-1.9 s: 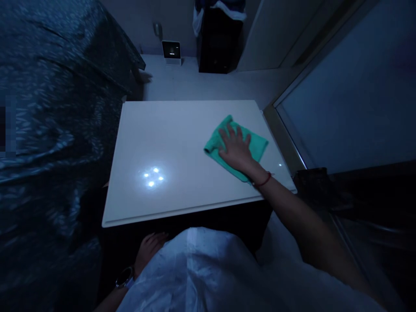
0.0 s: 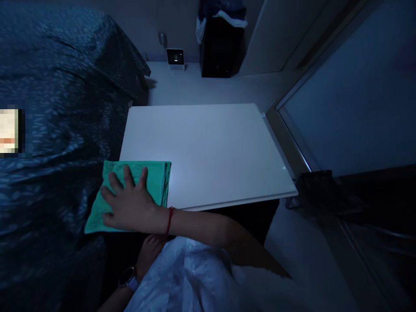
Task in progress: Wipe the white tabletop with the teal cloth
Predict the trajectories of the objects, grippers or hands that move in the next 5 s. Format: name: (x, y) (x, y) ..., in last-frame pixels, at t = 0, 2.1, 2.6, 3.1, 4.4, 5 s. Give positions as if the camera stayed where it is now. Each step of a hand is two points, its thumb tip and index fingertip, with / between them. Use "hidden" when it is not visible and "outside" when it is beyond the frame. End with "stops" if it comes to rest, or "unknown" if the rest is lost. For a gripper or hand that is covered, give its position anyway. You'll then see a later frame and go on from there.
teal cloth: (131, 196) (153, 118) (142, 193) (148, 138) (135, 200) (214, 114)
right hand: (101, 215)/(103, 186) (139, 124)/(131, 111) (139, 203)/(113, 205) (134, 147)/(124, 134) (122, 220)/(98, 209) (199, 111)/(198, 100)

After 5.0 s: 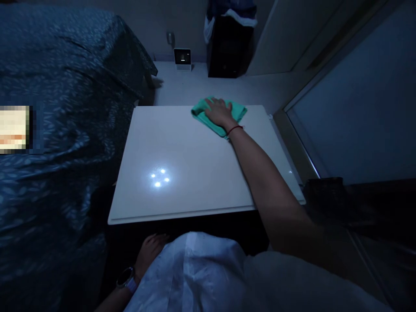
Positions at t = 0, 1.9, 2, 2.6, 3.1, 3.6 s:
teal cloth: (219, 115) (217, 146) (209, 168) (231, 132) (237, 137) (238, 193)
right hand: (204, 111)/(203, 101) (202, 153)/(197, 134) (195, 181)/(184, 159) (215, 134)/(211, 121) (221, 139)/(218, 123) (222, 203)/(209, 181)

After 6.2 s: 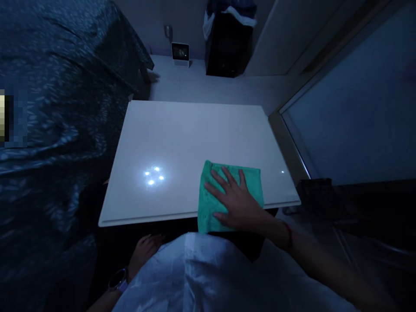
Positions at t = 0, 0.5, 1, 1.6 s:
teal cloth: (230, 198) (205, 132) (202, 133) (188, 166)
right hand: (210, 213)/(200, 185) (186, 132)/(184, 116) (183, 135)/(182, 119) (170, 179)/(158, 159)

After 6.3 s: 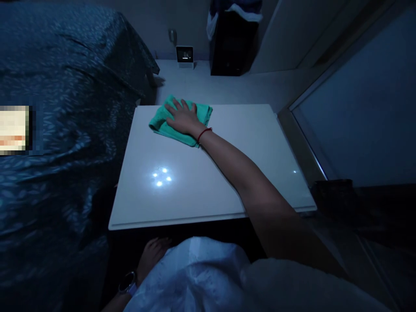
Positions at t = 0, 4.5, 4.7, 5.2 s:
teal cloth: (181, 120) (232, 154) (242, 188) (238, 146)
right hand: (165, 120)/(163, 106) (213, 154)/(210, 136) (221, 192)/(215, 168) (219, 147)/(216, 131)

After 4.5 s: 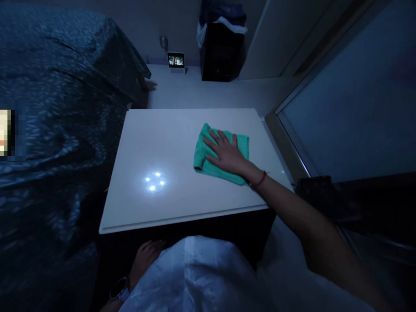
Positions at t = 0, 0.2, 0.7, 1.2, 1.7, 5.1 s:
teal cloth: (222, 155) (232, 186) (228, 148) (229, 126) (242, 189) (255, 174)
right hand: (204, 156)/(201, 139) (213, 191)/(207, 169) (210, 149)/(208, 134) (211, 119)/(214, 109) (224, 199)/(216, 174) (231, 170)/(237, 150)

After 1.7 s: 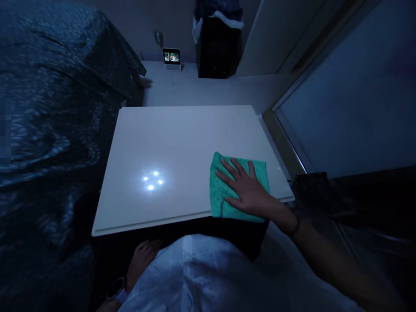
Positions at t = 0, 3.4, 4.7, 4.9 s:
teal cloth: (239, 187) (252, 172) (225, 171) (215, 145)
right hand: (220, 198)/(212, 172) (228, 168)/(233, 148) (199, 173)/(201, 149) (191, 143)/(195, 125)

